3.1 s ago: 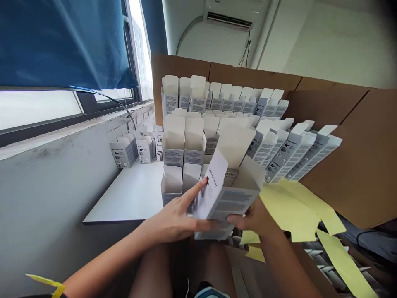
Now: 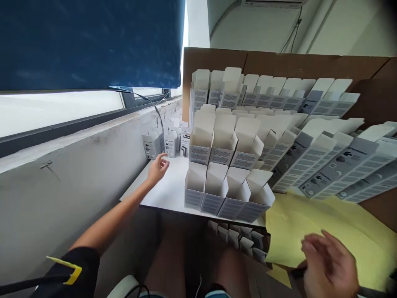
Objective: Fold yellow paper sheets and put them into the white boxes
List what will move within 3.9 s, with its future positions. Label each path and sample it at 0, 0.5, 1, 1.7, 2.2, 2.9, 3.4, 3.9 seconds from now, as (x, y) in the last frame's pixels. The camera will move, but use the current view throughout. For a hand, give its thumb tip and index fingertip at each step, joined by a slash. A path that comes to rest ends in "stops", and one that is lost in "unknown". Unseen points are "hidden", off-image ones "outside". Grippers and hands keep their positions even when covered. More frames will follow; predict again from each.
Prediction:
white printed carton: (153, 145) (152, 144) (166, 170) stops
yellow paper sheet: (310, 228) (310, 228) (310, 228) (331, 236) (256, 248) (169, 232) (173, 241) (173, 248)
left hand: (168, 162)/(166, 156) (153, 140)/(149, 141) (162, 166)/(157, 165) (199, 256)/(203, 257) (257, 270)/(259, 266) (154, 247)/(157, 240) (156, 253)/(160, 243) (157, 260)/(159, 258)

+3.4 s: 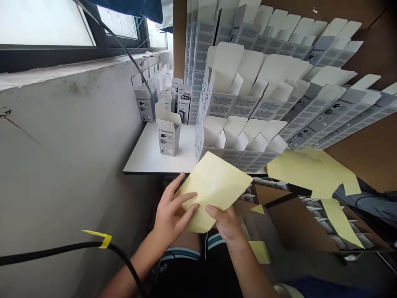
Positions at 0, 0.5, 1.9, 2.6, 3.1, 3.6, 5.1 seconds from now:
white printed carton: (168, 132) (168, 132) (168, 132) (168, 132) (168, 132) (168, 132) (180, 133)
yellow paper sheet: (211, 190) (214, 194) (230, 192) (351, 170) (305, 166) (324, 153) (324, 153)
left hand: (193, 204)/(196, 195) (196, 209)/(201, 206) (210, 193)/(211, 194) (189, 188)/(187, 196) (202, 194)/(202, 203) (202, 188)/(204, 193) (174, 156)/(173, 138)
right hand: (206, 206)/(204, 185) (207, 209)/(202, 193) (216, 196)/(212, 203) (354, 170)/(346, 166) (305, 156)/(308, 155) (277, 175)/(275, 171) (217, 191)/(217, 195)

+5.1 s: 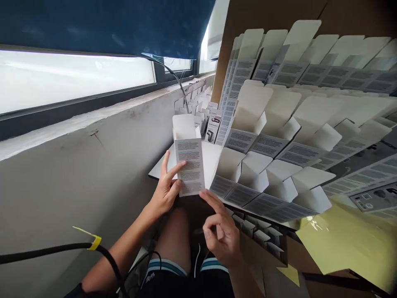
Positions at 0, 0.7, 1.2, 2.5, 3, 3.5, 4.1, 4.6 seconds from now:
white printed carton: (189, 161) (190, 169) (193, 166) (192, 166) (192, 169) (196, 172) (197, 175) (242, 199)
left hand: (180, 180)/(184, 163) (197, 209)/(190, 178) (200, 205)/(194, 176) (198, 206)/(191, 175) (195, 206)/(192, 178) (196, 211)/(195, 181) (197, 210)/(196, 186) unknown
right hand: (208, 228)/(206, 232) (210, 213)/(207, 215) (207, 212)/(204, 209) (208, 214)/(207, 211) (199, 205)/(197, 204) (202, 209)/(199, 208) (203, 211)/(200, 211) (231, 243)/(235, 208)

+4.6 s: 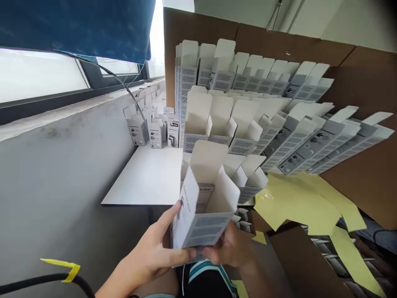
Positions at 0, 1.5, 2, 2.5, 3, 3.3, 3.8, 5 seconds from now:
white printed carton: (205, 203) (297, 134) (274, 130) (275, 130) (272, 129) (274, 129) (275, 129) (277, 133)
right hand: (203, 251)/(201, 212) (272, 160)/(275, 146) (264, 156)/(263, 142) (262, 154)/(261, 142) (264, 155)/(261, 141) (264, 155)/(261, 141) (262, 155)/(260, 141) (259, 155)/(259, 146)

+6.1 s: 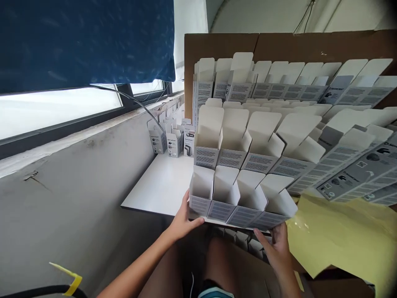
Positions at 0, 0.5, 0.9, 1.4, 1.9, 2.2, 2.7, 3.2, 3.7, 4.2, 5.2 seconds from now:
white printed carton: (174, 142) (176, 144) (174, 141) (170, 153) (164, 171) stops
yellow paper sheet: (335, 236) (335, 236) (335, 236) (335, 236) (346, 251) (326, 286) outside (214, 270) (189, 252) (203, 259) (207, 282)
left hand: (201, 218)/(191, 191) (178, 149)/(174, 136) (177, 139)/(172, 139) unknown
right hand: (255, 229)/(268, 213) (251, 228)/(276, 214) (252, 228)/(277, 216) (287, 251)/(294, 233) (336, 287)/(322, 273) outside outside outside/(211, 278) (186, 264)/(190, 237) (188, 272)/(194, 247) (194, 276)/(194, 266)

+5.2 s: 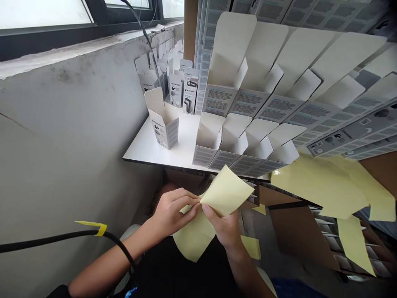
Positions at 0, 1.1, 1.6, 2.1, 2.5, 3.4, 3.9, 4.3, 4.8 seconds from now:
white printed carton: (164, 123) (164, 123) (164, 123) (164, 123) (164, 123) (167, 152) stops
yellow paper sheet: (214, 207) hidden (303, 176) (317, 183) stops
left hand: (198, 204)/(200, 206) (185, 188)/(184, 193) (177, 186)/(176, 194) (186, 190)/(187, 193) (190, 198)/(190, 189) (165, 178)/(163, 155) (178, 195)/(167, 163) (178, 190)/(167, 159) (179, 188)/(169, 157)

